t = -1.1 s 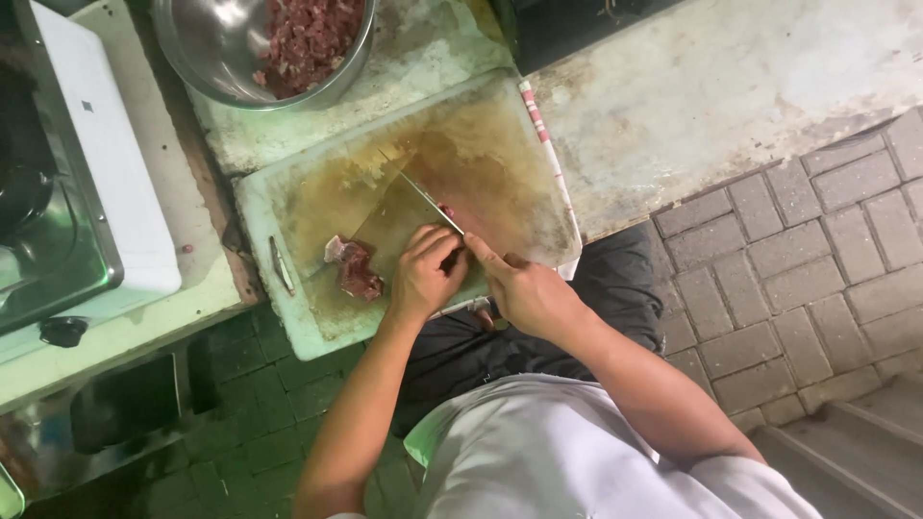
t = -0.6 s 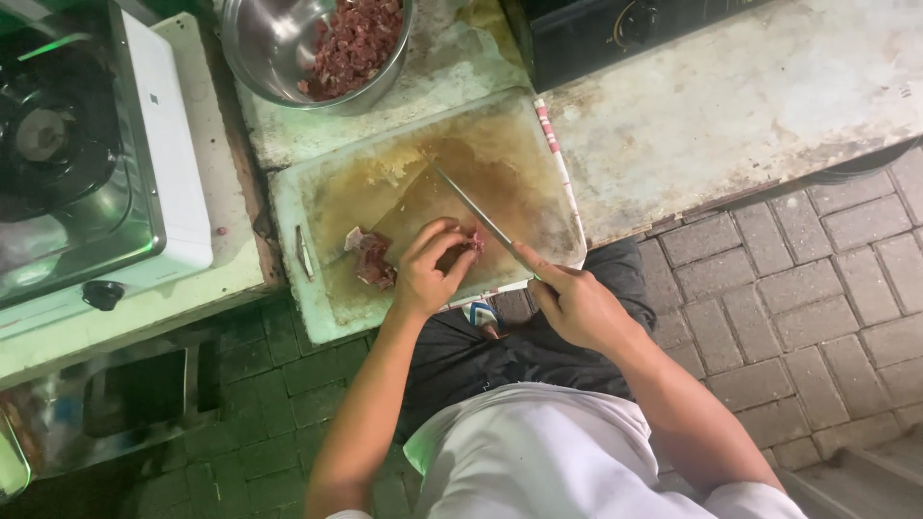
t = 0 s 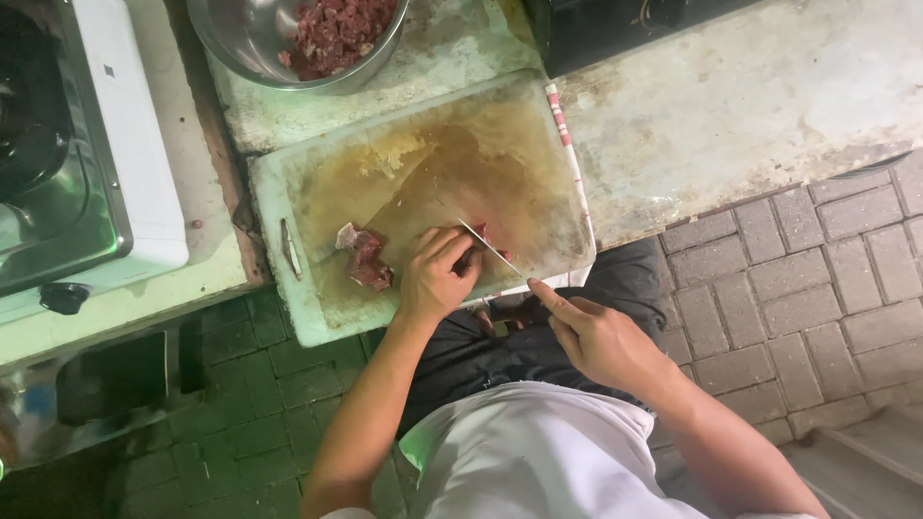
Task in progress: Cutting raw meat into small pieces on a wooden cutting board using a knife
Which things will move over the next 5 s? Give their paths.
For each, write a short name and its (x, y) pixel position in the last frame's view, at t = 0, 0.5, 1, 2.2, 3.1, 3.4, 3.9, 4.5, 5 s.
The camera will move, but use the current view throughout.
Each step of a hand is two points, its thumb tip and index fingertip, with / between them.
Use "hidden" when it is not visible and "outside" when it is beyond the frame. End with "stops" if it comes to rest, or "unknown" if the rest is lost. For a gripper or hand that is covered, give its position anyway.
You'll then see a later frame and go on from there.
kitchen knife: (505, 261) (501, 259) (492, 219) (508, 235) (488, 239) (461, 216) (497, 224) (504, 263) (495, 258)
small strip of raw meat: (472, 248) (470, 246) (467, 246) (477, 244) (473, 242) (470, 249) (468, 258) (479, 268) (477, 260)
left hand: (475, 248)/(477, 245) (470, 244)/(471, 245) (471, 254)/(475, 238) (486, 253)/(469, 236) (482, 245)/(477, 245) (482, 251)/(478, 247) (473, 266)/(474, 254) (488, 277)/(485, 263) (482, 253)/(479, 251)
right hand: (559, 321)/(535, 280) (544, 314)/(521, 272) (529, 281)/(515, 233) (563, 312)/(544, 266) (546, 311)/(524, 267) (509, 274)/(489, 238) (536, 282)/(522, 240) (555, 329)/(538, 285) (553, 328)/(530, 286)

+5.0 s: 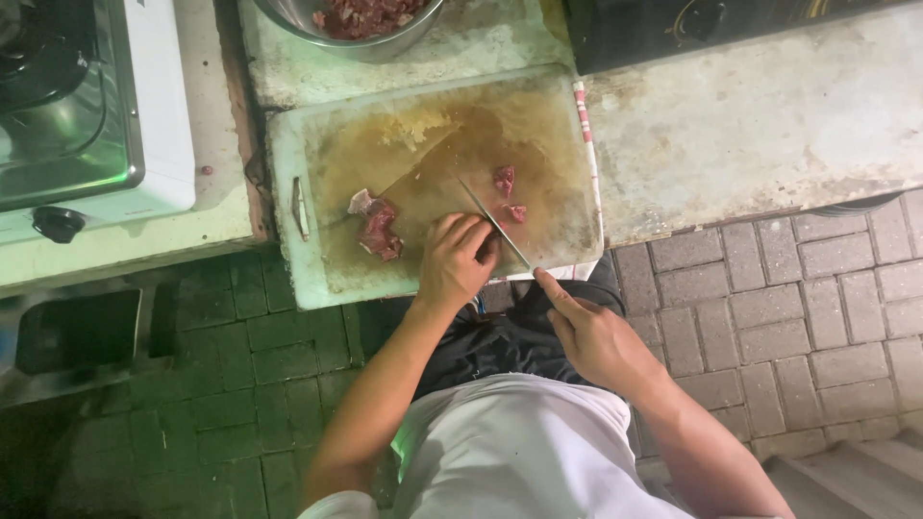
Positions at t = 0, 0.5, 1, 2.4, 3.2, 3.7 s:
kitchen knife: (509, 242) (468, 192) (530, 209) (481, 192) (520, 224) (515, 233)
small strip of raw meat: (490, 242) (478, 246) (490, 219) (485, 228) stops
left hand: (495, 237)/(494, 234) (492, 241)/(492, 236) (485, 219)/(478, 211) (486, 237)/(497, 226) (490, 224)/(490, 213) (488, 231)/(483, 214)
right hand: (559, 316)/(541, 273) (507, 257)/(491, 220) (560, 279)/(552, 232) (514, 254)/(498, 210) (558, 291)/(545, 243) (552, 302)/(541, 255)

